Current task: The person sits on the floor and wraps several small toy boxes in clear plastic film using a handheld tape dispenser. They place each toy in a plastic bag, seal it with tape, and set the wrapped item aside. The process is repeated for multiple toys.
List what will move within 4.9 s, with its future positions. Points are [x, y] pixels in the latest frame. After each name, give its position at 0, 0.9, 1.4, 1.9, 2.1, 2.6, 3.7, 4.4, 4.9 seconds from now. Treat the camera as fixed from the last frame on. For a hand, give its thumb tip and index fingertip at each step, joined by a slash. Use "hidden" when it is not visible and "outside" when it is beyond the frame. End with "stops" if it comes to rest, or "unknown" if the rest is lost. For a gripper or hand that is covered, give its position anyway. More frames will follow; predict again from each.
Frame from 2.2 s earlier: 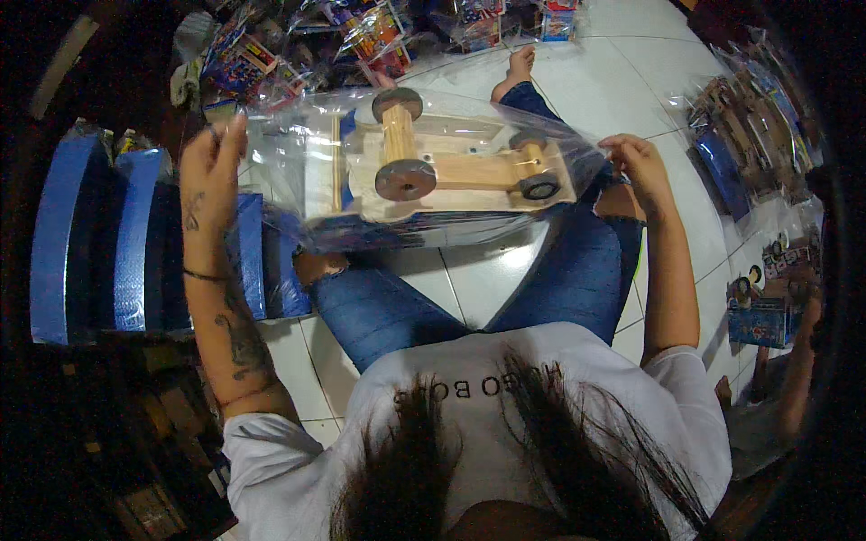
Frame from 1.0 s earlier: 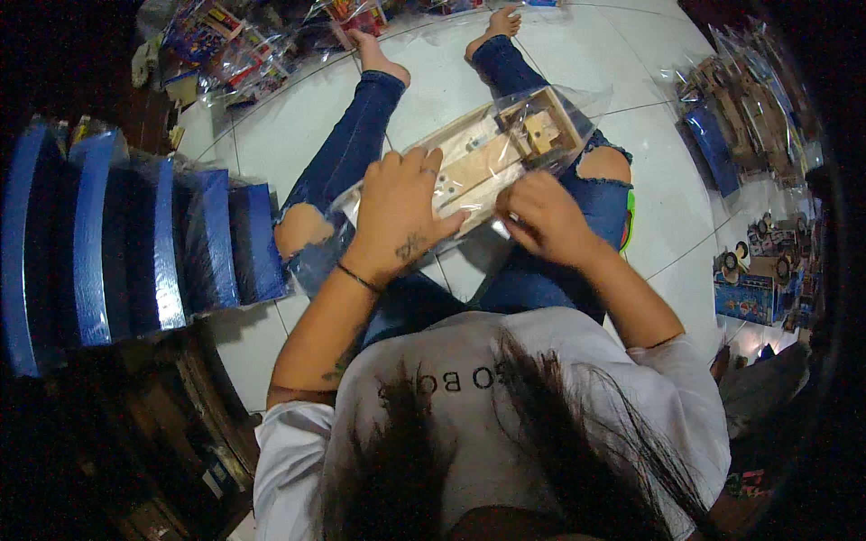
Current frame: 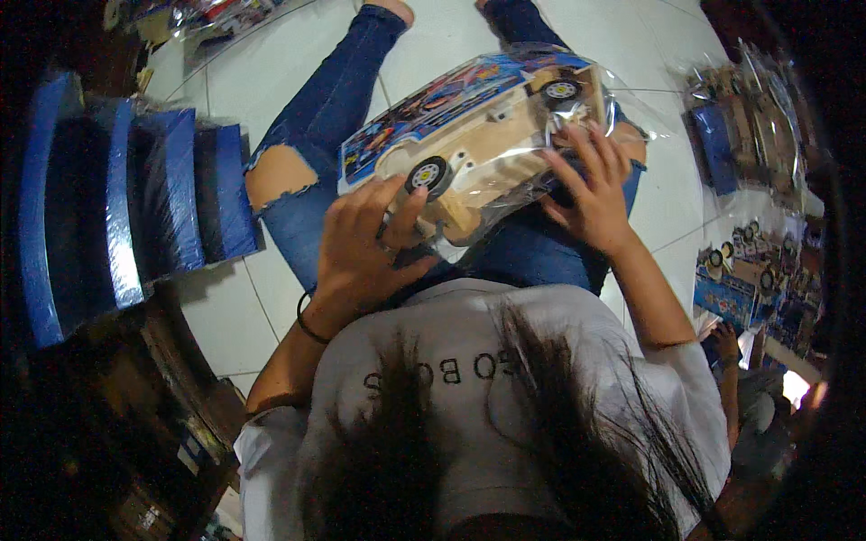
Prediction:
blue wooden toy truck in clear plastic bag: [474, 142] [476, 121] [468, 126] [462, 123] [464, 124] [458, 122] [457, 120] [462, 110] [456, 112]
green and orange tape dispenser: [647, 219] [647, 219] [647, 219] [723, 132] [495, 17] [480, 20] [484, 3] [543, 259] [633, 189]
left hand: [420, 250]/[421, 196] [483, 107]/[468, 99] [488, 100]/[472, 101] [489, 98]/[474, 101] [489, 104]/[474, 106] [491, 108]/[487, 104] [492, 105]/[488, 104] [474, 87]/[471, 83] [470, 72]/[458, 62]
right hand: [548, 190]/[550, 156] [495, 99]/[495, 85] [624, 196]/[643, 207] [708, 134]/[714, 121] outside [508, 2]/outside outside [569, 269]/[574, 216] [632, 219]/[654, 189]

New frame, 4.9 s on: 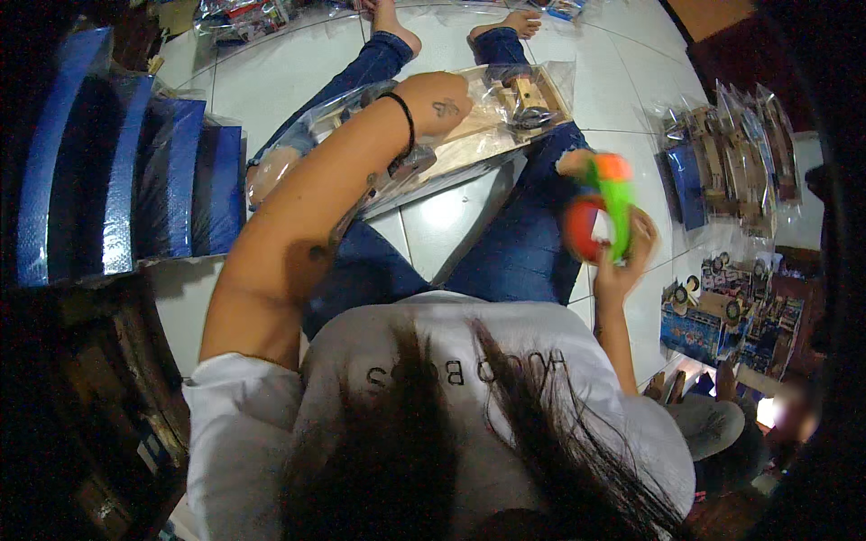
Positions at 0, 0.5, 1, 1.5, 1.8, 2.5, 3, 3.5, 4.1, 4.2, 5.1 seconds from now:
blue wooden toy truck in clear plastic bag: [444, 138] [442, 140] [462, 113] [493, 132] [493, 139] [485, 146] [493, 148] [492, 142] [480, 148] [482, 142] [478, 99]
green and orange tape dispenser: [599, 210] [592, 213] [592, 213] [592, 213] [592, 213] [592, 213] [592, 213] [636, 93] [485, 107] [567, 123] [583, 206]
left hand: [461, 102]/[451, 93] [468, 87]/[442, 101] [384, 62]/[436, 82] [446, 118]/[410, 99] [494, 9]/outside [470, 279]/[534, 151] [480, 273]/[525, 162] [491, 267]/[525, 164] [487, 270]/[509, 164] [484, 272]/[510, 169] [550, 82]/[507, 56]
right hand: [600, 243]/[622, 215] [492, 209]/[543, 169] [506, 58]/[468, 69] outside [505, 31]/outside [492, 144]/[485, 96] [591, 192]/[626, 176] [661, 128]/[672, 75] [549, 124]/[482, 90] [629, 161]/[591, 124] [589, 188]/[602, 178]

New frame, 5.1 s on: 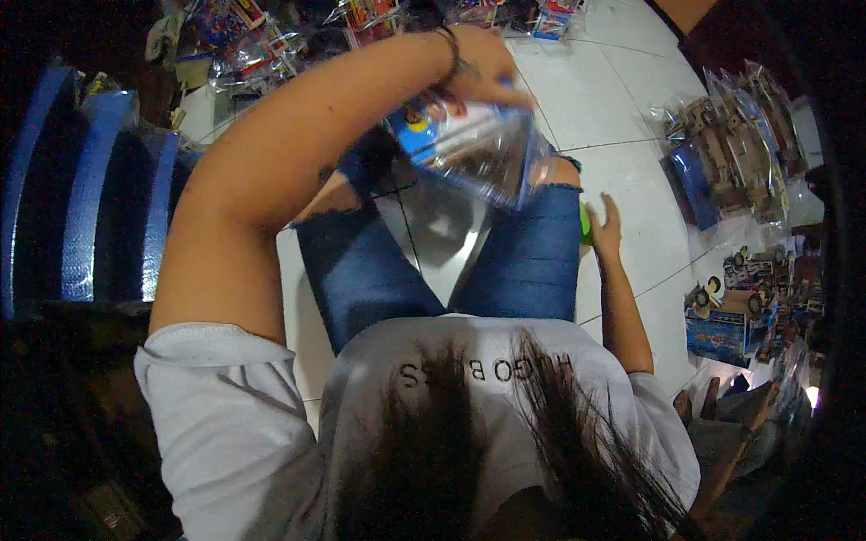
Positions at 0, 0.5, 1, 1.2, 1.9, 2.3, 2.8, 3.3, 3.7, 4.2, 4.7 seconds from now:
blue wooden toy truck in clear plastic bag: [463, 135] [429, 93] [463, 187] [463, 191] [461, 188] [461, 197] [469, 196] [472, 216] [468, 205] [471, 200] [452, 203]
green and orange tape dispenser: [586, 223] [569, 244] [569, 244] [569, 244] [569, 244] [574, 223] [576, 213] [275, 298] [334, 252] [631, 212] [586, 195]
left hand: [523, 108]/[486, 90] [410, 24]/[421, 55] [428, 186]/[363, 142] [428, 186]/[352, 131] [458, 268]/[456, 159] [477, 262]/[508, 124] [484, 271]/[493, 186] [478, 255]/[484, 201] [495, 255]/[498, 183] [478, 272]/[491, 199] [470, 310]/[478, 270]
right hand: [593, 204]/[606, 192] [529, 47]/[487, 37] [472, 103]/[515, 44] [441, 85]/[452, 31] [494, 205]/[524, 117] [482, 256]/[483, 180] [577, 213]/[594, 190] [446, 218]/[370, 131] [371, 209]/[307, 203] [679, 220]/[642, 199] [598, 209]/[595, 193]

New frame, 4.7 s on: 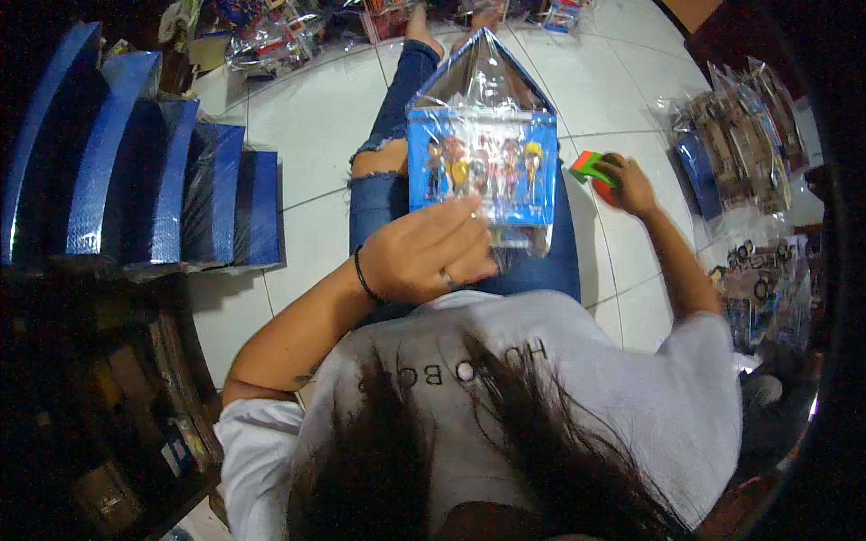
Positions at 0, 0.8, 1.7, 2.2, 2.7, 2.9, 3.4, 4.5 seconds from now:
blue wooden toy truck in clear plastic bag: [482, 160] [502, 169] [413, 165] [410, 161] [398, 165] [388, 166] [381, 161] [364, 168]
green and orange tape dispenser: [597, 177] [603, 217] stops
left hand: [497, 268]/[509, 221] [453, 102]/[402, 79] [479, 280]/[494, 224] [380, 170]/[363, 162] [364, 179]/[347, 154] [355, 146]/[349, 132] [344, 113]/[351, 118] [351, 108]/[366, 114]
right hand: [607, 194]/[605, 178] [505, 73]/[470, 95] [376, 44]/[357, 68] [387, 111]/[350, 73] [366, 122]/[376, 116] [378, 115]/[384, 104] [383, 99]/[363, 87] [369, 120]/[364, 96]

